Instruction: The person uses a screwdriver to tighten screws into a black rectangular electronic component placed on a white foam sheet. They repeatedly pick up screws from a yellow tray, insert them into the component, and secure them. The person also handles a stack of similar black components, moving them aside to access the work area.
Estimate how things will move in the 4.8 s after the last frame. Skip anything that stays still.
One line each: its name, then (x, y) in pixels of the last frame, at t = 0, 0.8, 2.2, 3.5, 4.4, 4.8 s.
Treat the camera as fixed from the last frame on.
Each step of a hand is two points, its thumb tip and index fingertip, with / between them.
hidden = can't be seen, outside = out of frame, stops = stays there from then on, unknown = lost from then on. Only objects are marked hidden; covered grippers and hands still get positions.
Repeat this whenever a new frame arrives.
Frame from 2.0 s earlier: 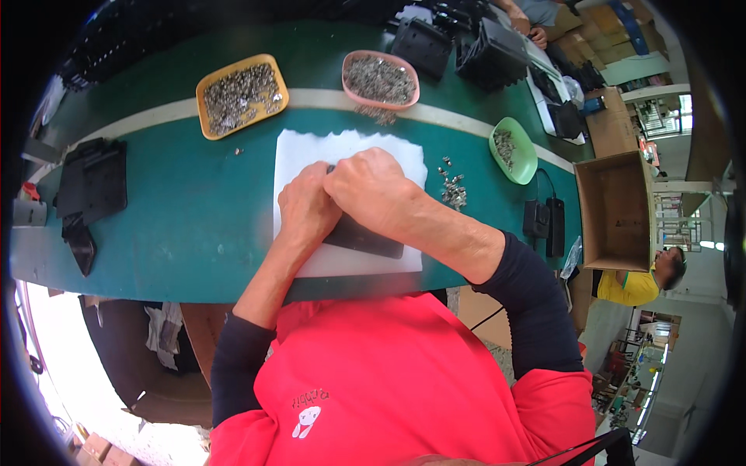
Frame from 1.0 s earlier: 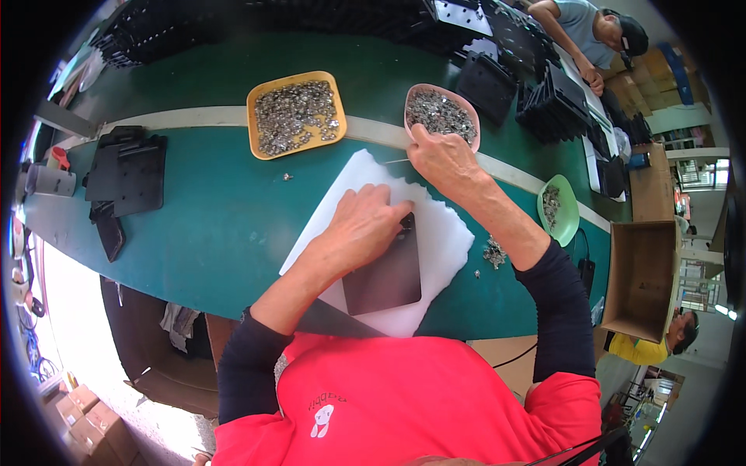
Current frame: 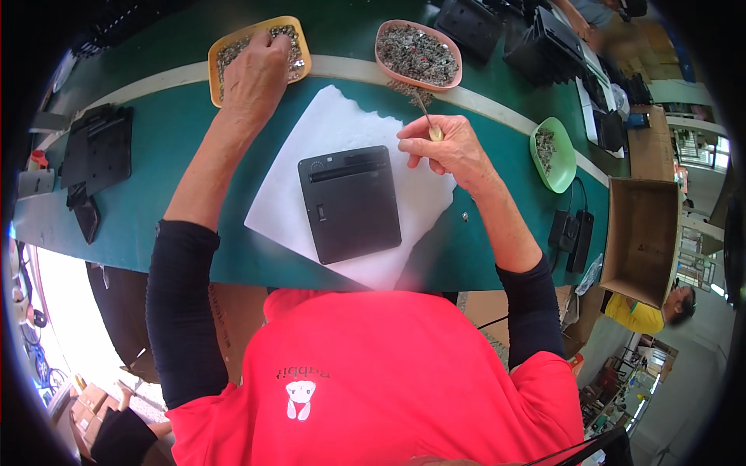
small yellow-handled screwdriver: (432, 128) (387, 159) (377, 166) (379, 169) (385, 161) (374, 143)
left hand: (284, 54)/(280, 52) (321, 162)/(321, 158) (309, 173)/(311, 169) (329, 182)/(327, 178) (328, 182)/(325, 179) (316, 176)/(317, 171)
right hand: (403, 144)/(401, 139) (368, 162)/(364, 156) (363, 164)/(363, 162) (365, 162)/(371, 161) (364, 163)/(367, 156) (356, 156)/(367, 147)

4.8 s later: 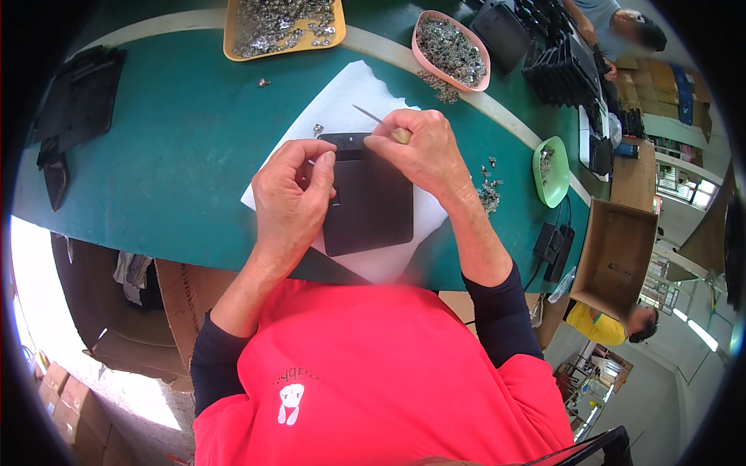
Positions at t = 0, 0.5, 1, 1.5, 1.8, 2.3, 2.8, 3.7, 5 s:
black rectangular plastic panel: (367, 195) (359, 194) (351, 195) (346, 197) (341, 197) (332, 195) (331, 192) (338, 197) (349, 203)
small yellow-handled screwdriver: (393, 130) (392, 129) (386, 137) (373, 134) (363, 134) (355, 133) (356, 131) (385, 134) (386, 162)
left hand: (330, 156)/(331, 150) (308, 152)/(313, 144) (299, 159)/(309, 147) (305, 154)/(301, 147) (304, 147)/(296, 141) (296, 146)/(290, 141) (304, 147)/(286, 145) (309, 144)/(294, 135) (345, 150)/(338, 130)
right hand: (372, 140)/(383, 133) (371, 145)/(388, 138) (364, 149)/(384, 145) (359, 149)/(376, 142) (355, 148)/(369, 138) (347, 145)/(363, 138) (349, 145)/(363, 136) (369, 157)/(375, 147) (401, 185)/(391, 161)

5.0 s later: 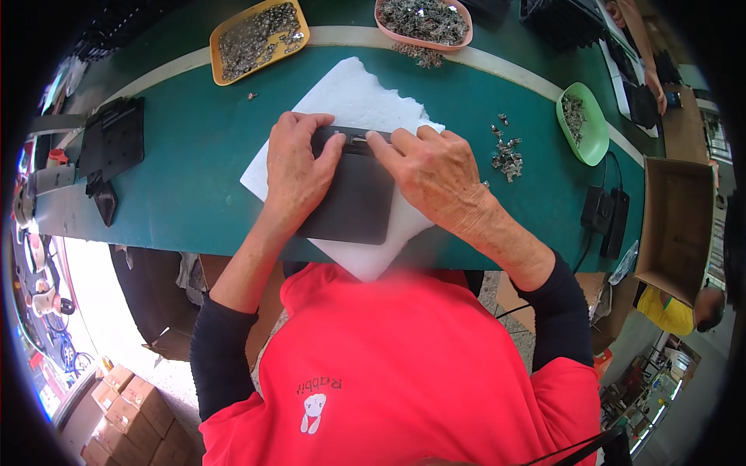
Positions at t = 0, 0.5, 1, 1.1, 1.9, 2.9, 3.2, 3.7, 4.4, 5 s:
black rectangular plastic panel: (349, 186) (356, 189) (354, 181) (345, 184) (345, 186) (347, 185) (339, 178) (374, 187) (331, 152) (331, 154)
small yellow-handled screwdriver: (375, 140) (372, 142) (369, 144) (368, 145) (338, 148) (402, 128) (423, 123) (461, 149) (393, 186) (388, 189)
left hand: (336, 138)/(327, 121) (337, 142)/(336, 122) (336, 136)/(331, 115) (322, 135)/(313, 110) (308, 155)/(308, 138) (314, 143)/(310, 135) (311, 133)/(311, 119) (422, 225)/(447, 201) (361, 194)/(359, 174) (362, 195)/(363, 179)
right hand: (396, 160)/(380, 137) (392, 172)/(389, 157) (394, 153)/(382, 138) (395, 155)/(381, 141) (370, 165)/(341, 141) (354, 160)/(350, 151) (431, 131)/(420, 121) (466, 159)/(460, 157) (403, 193)/(405, 191) (406, 200)/(407, 198)

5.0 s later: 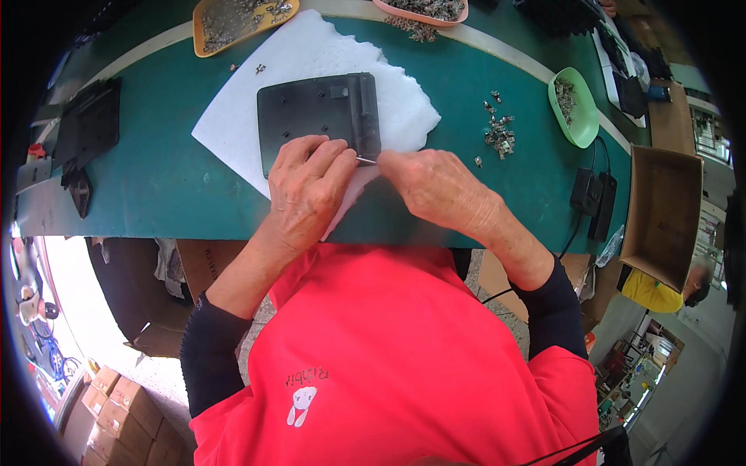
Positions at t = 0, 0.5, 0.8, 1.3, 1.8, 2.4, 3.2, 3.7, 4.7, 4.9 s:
black rectangular plastic panel: (318, 123) (320, 121) (319, 121) (318, 122) (316, 125) (315, 123) (315, 124) (314, 122) (400, 16) outside
small yellow-handled screwdriver: (378, 162) (402, 142) (431, 95) (429, 137) (403, 102) (398, 40) (402, 67) (417, 74) (462, 84) (478, 59)
left hand: (349, 168)/(352, 150) (357, 165)/(354, 135) (367, 163)/(363, 133) (367, 165)/(366, 128) (371, 169)/(366, 131) (379, 161)/(371, 111) (377, 164)/(373, 114) (369, 165)/(371, 126) (386, 88)/(370, 41) (407, 81)/(409, 40)
right hand: (396, 174)/(397, 171) (405, 149)/(408, 150) (423, 90)/(406, 82) (398, 137)/(396, 110) (372, 116)/(382, 105) (370, 48)/(378, 58) (371, 82)/(377, 78) (399, 81)/(390, 84) (449, 60)/(426, 66) (452, 42)/(439, 39)

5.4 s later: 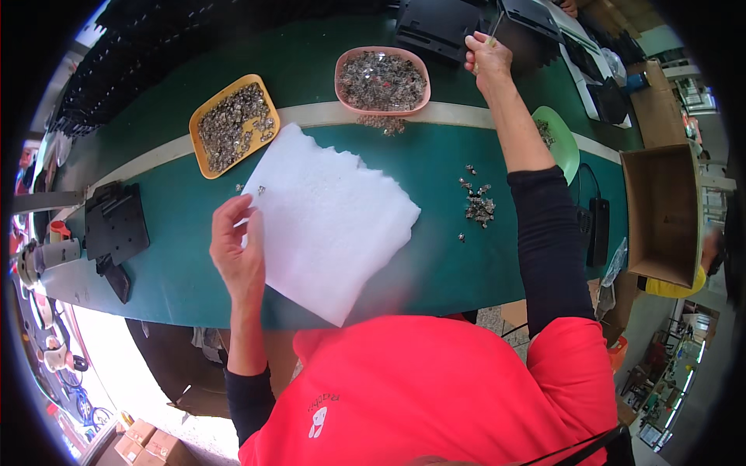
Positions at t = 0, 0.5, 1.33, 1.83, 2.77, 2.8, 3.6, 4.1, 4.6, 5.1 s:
black rectangular plastic panel: (118, 224) (118, 224) (132, 217) (317, 256) (318, 232) (316, 231) (313, 225) (313, 225) (313, 225) (325, 232)
small yellow-handled screwdriver: (493, 37) (492, 35) (450, 113) (503, 152) (466, 157) (465, 153) (403, 223) (399, 236) (388, 235) (371, 169)
small metal clip: hidden hidden hidden hidden hidden hidden (368, 248) (369, 248) (366, 251) (352, 185)
left hand: (258, 214)/(248, 198) (219, 239)/(211, 229) (126, 241)/(127, 242) (328, 295)/(340, 271) (351, 270)/(359, 237) (350, 270)/(359, 238) (356, 246)/(356, 245) (359, 241)/(366, 243) (356, 244)/(356, 243) (347, 254)/(324, 221)
right hand: (461, 38)/(467, 33) (466, 34)/(470, 36) (437, 112)/(423, 116) (485, 151)/(475, 150) (470, 164)/(469, 158) (469, 163)/(469, 157) (373, 241)/(373, 242) (375, 242)/(373, 246) (367, 243)/(369, 248) (357, 183)/(361, 186)

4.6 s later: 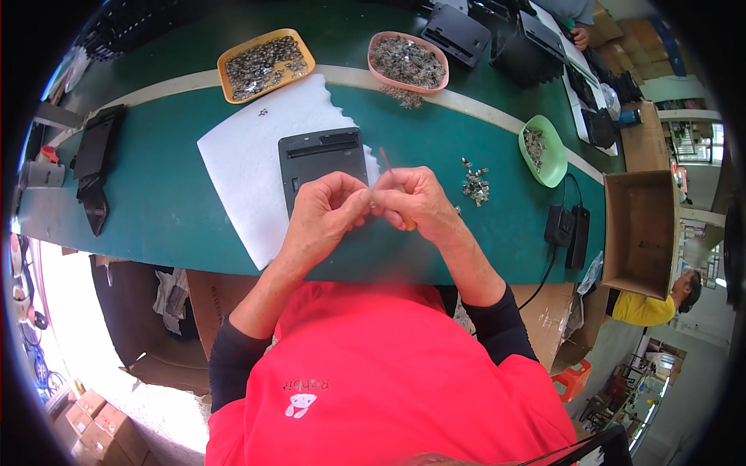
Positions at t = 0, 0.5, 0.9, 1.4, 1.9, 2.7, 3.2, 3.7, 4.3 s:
black rectangular plastic panel: (324, 172) (331, 183) (334, 182) (337, 184) stops
small yellow-handled screwdriver: (396, 189) (387, 133) (383, 137) (378, 140) (378, 135) (375, 118) (377, 118) (377, 119) (394, 133)
small metal clip: (372, 202) (365, 145) (367, 144) hidden hidden (365, 148) (365, 148) (365, 148) hidden
left hand: (366, 190)/(364, 193) (347, 208)/(335, 169) (352, 213)/(338, 172) (357, 215)/(342, 173) stops
right hand: (375, 192)/(375, 199) (371, 142)/(372, 148) (373, 142)/(380, 143) (370, 142)/(377, 143) (369, 137)/(377, 137) (372, 136)/(380, 142) (371, 135)/(380, 140) (374, 136)/(384, 142) (361, 140)/(371, 136)

